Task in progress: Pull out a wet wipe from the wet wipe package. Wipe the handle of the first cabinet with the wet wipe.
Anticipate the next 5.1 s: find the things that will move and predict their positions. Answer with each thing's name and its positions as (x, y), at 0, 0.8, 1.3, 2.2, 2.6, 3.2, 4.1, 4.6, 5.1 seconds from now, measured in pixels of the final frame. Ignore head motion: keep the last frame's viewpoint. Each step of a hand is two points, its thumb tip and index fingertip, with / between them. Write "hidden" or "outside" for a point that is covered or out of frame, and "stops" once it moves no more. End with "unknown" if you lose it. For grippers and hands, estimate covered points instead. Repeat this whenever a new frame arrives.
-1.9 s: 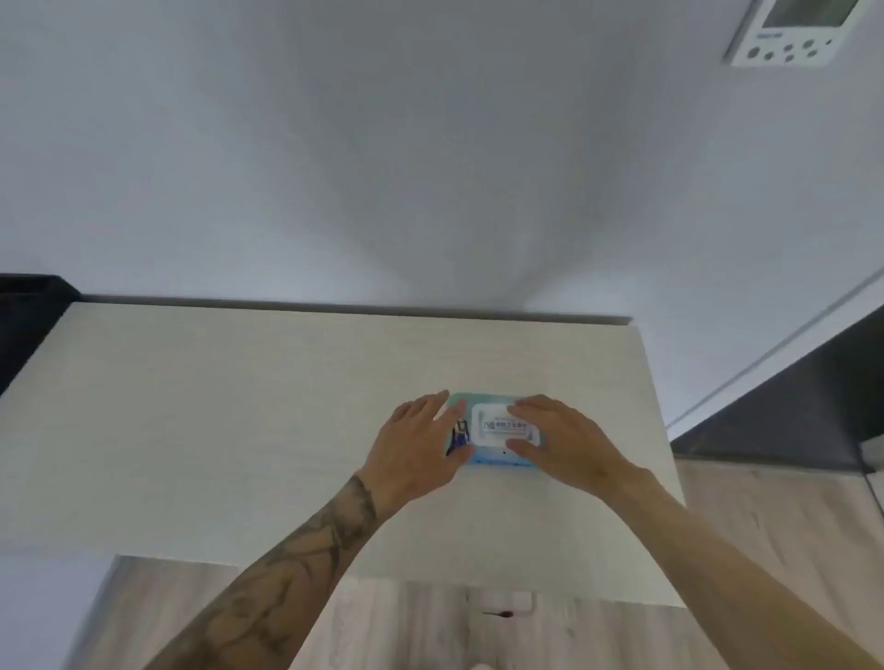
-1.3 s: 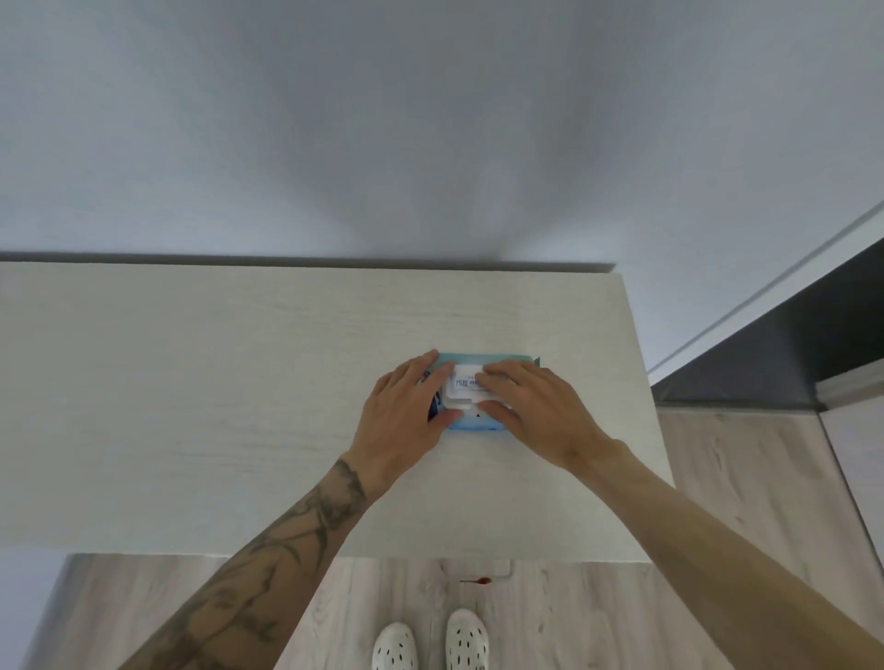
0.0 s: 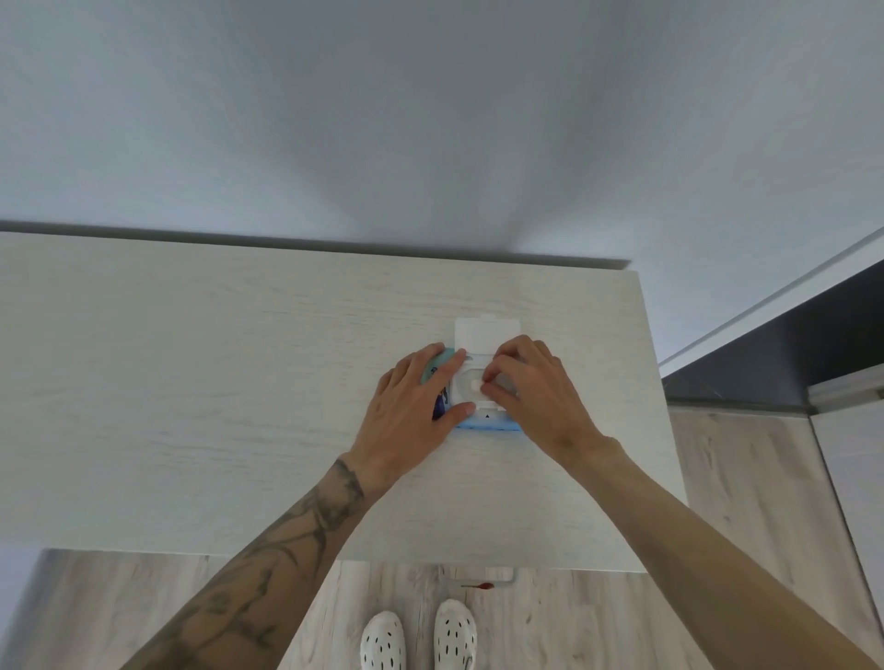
blue wet wipe package with white flip lid: (478, 392) (479, 392) (486, 393) stops
white wet wipe: hidden hidden (487, 379) (592, 325) (605, 340) (601, 384) outside (502, 625) (494, 600)
left hand: (469, 405)/(453, 349) (470, 404)/(454, 347) (471, 401)/(453, 344) (471, 404)/(447, 327) (480, 400)/(480, 383) (479, 418)/(469, 385) (370, 583)/(366, 529) (380, 545)/(368, 510) (381, 548)/(365, 517)
right hand: (486, 386)/(491, 382) (484, 390)/(492, 371) (503, 358)/(502, 359) (656, 282)/(658, 278) (665, 300)/(667, 299) (660, 341)/(651, 342) outside (547, 617)/(543, 622) (521, 596)/(522, 604)

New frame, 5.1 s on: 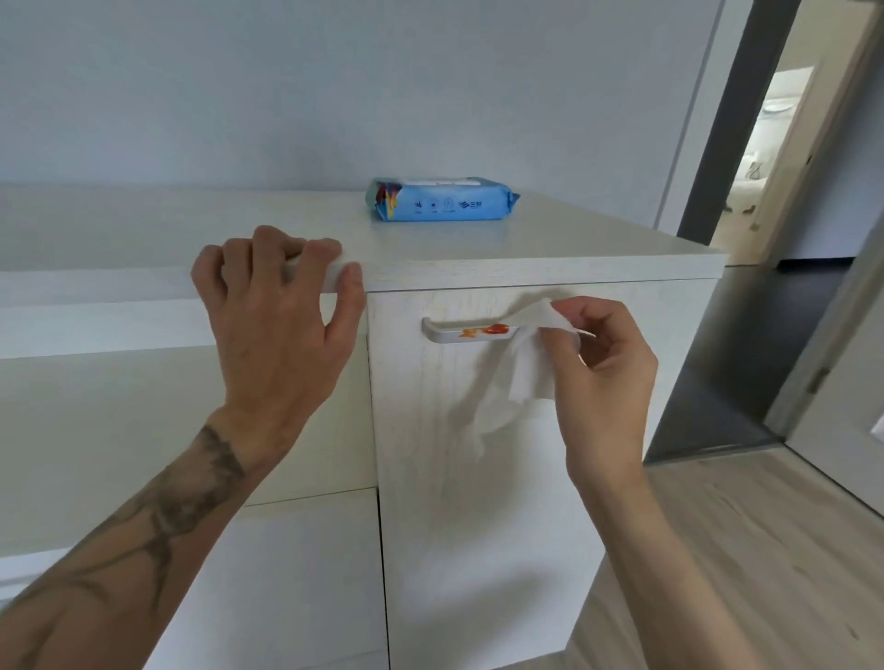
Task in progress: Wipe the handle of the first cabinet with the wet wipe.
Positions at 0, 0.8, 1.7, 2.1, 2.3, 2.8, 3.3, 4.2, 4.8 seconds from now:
white wet wipe: (521, 367) (521, 368) (507, 377) (489, 377) (487, 378) (485, 376) (494, 371) (488, 373) (500, 353)
right hand: (551, 329)/(553, 312) (538, 343)/(536, 312) (519, 327)/(514, 312) (498, 328)/(494, 312) (500, 327)/(497, 311) (490, 328)/(489, 314) (506, 330)/(505, 313) (512, 326)/(509, 315) (524, 337)/(531, 307)

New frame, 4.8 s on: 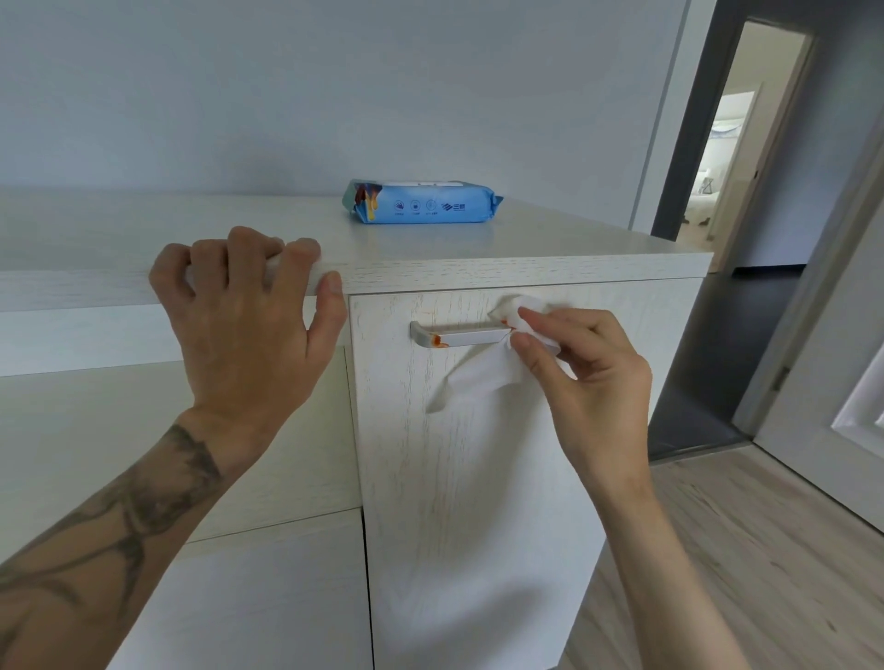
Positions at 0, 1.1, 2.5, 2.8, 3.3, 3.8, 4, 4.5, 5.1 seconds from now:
white wet wipe: (493, 358) (420, 374) (402, 368) (399, 369) (469, 374) (409, 368) (396, 372) (403, 376) (415, 376)
right hand: (518, 340)/(525, 308) (436, 338)/(432, 323) (409, 331)/(410, 321) (418, 332)/(414, 322) (490, 336)/(488, 326) (458, 333)/(443, 317) (425, 344)/(424, 319) (433, 337)/(434, 325) (458, 336)/(457, 327)

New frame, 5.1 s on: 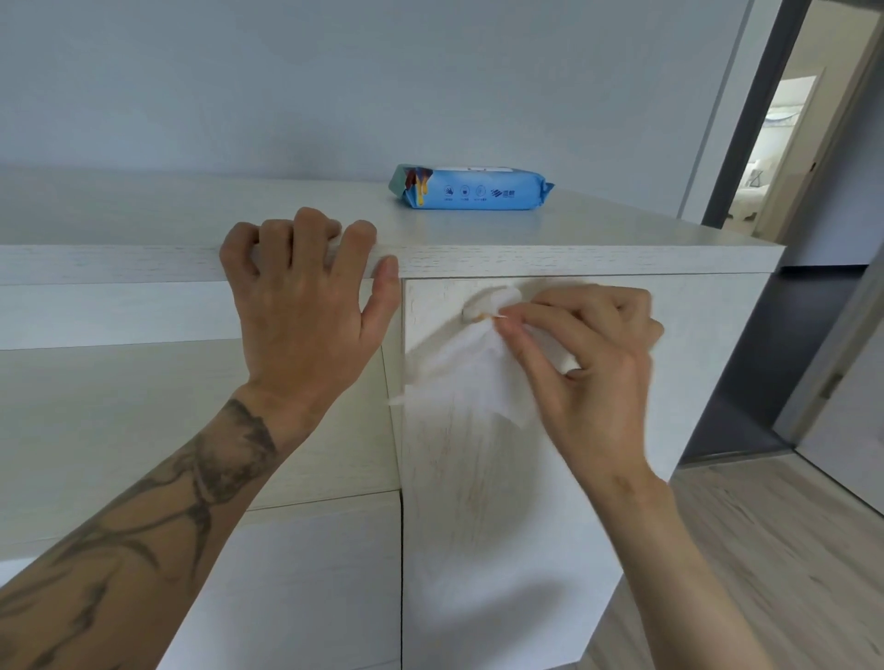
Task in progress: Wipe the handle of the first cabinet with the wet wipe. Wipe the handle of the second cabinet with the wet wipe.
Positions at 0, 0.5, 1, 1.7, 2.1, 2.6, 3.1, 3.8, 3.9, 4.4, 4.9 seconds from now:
white wet wipe: (467, 362) (452, 361) (436, 369) (522, 396) (280, 506) (33, 610) (47, 631) (27, 644) (3, 653) (23, 639) outside
left hand: (374, 246)/(340, 231) (370, 243)/(334, 232) (368, 242)/(332, 228) (361, 277)/(345, 221) (60, 502)/(68, 455) outside outside outside outside outside outside
right hand: (513, 324)/(512, 314) (477, 327)/(472, 314) (465, 333)/(453, 321) (559, 368)/(559, 362) (310, 468)/(303, 468) (68, 583)/(45, 591) (92, 602)/(77, 586) (43, 625)/(37, 611) (17, 630)/(16, 612) (31, 620)/(29, 601) outside

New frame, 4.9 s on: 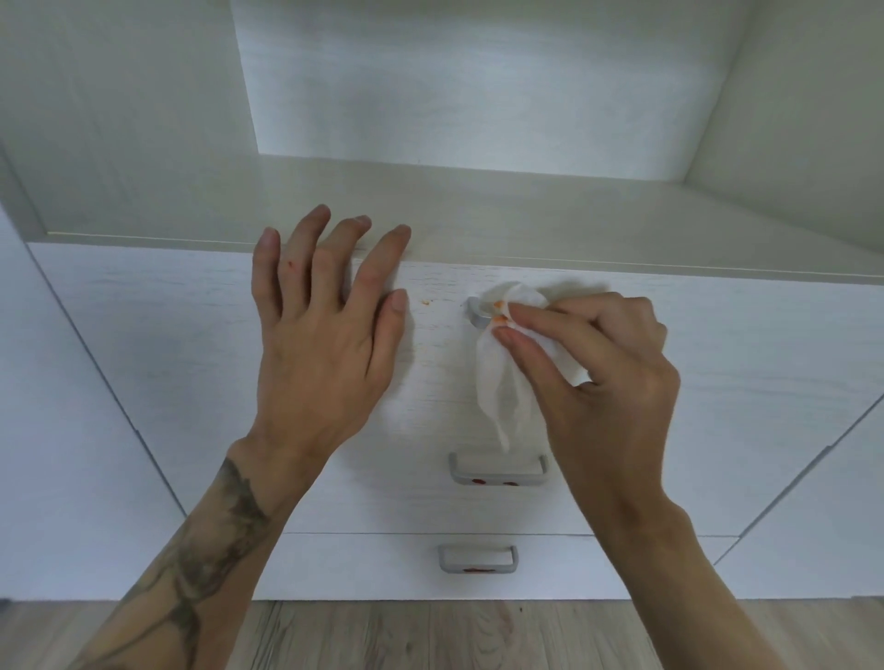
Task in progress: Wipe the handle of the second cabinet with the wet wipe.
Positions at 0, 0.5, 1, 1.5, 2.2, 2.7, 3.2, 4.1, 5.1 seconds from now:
white wet wipe: (508, 358) (534, 357) (478, 337) (520, 350) (507, 349) (553, 350) (485, 351) (516, 354) (599, 405)
right hand: (511, 336)/(520, 311) (543, 334)/(549, 315) (506, 309)/(505, 302) (546, 322)/(554, 311) (531, 317)/(537, 306) (574, 328)/(585, 310) (500, 315)/(502, 304) (533, 318)/(537, 305) (636, 393)/(640, 382)

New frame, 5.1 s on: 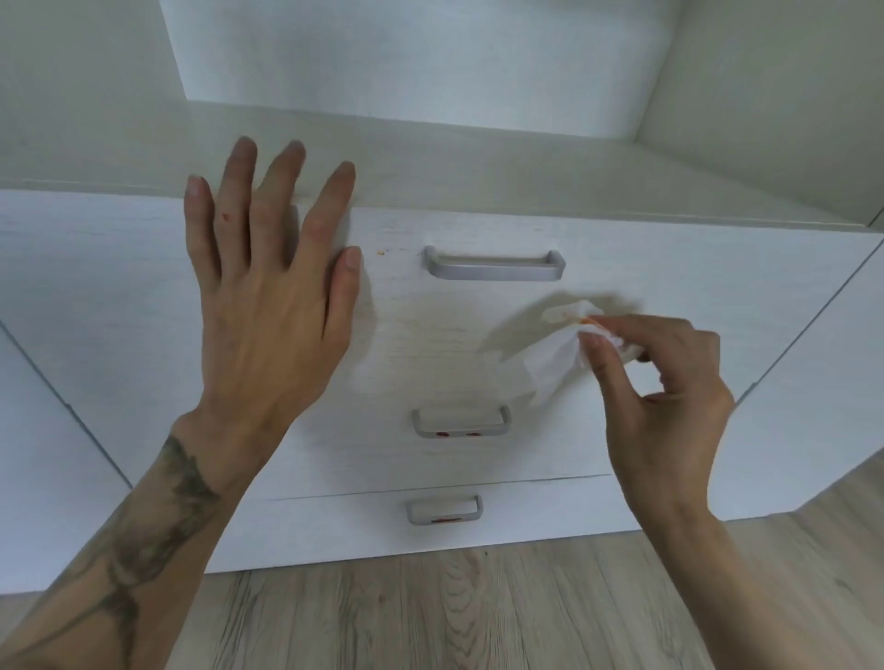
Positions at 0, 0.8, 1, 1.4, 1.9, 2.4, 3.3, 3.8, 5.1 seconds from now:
white wet wipe: (557, 352) (500, 310) (410, 285) (545, 336) (479, 431) (470, 430) (499, 419) (498, 418) (442, 423)
left hand: (334, 243)/(320, 164) (322, 349)/(309, 289) (324, 350)/(311, 288) (324, 352)/(311, 291) (353, 383)/(331, 333) (347, 377)/(325, 327) stops
right hand: (591, 338)/(594, 327) (542, 291)/(552, 283) (436, 247)/(439, 245) (584, 333)/(590, 324) (491, 434)/(492, 417) (480, 439)/(484, 423) (504, 433)/(503, 421) (505, 432)/(505, 423) (454, 441)/(455, 422)

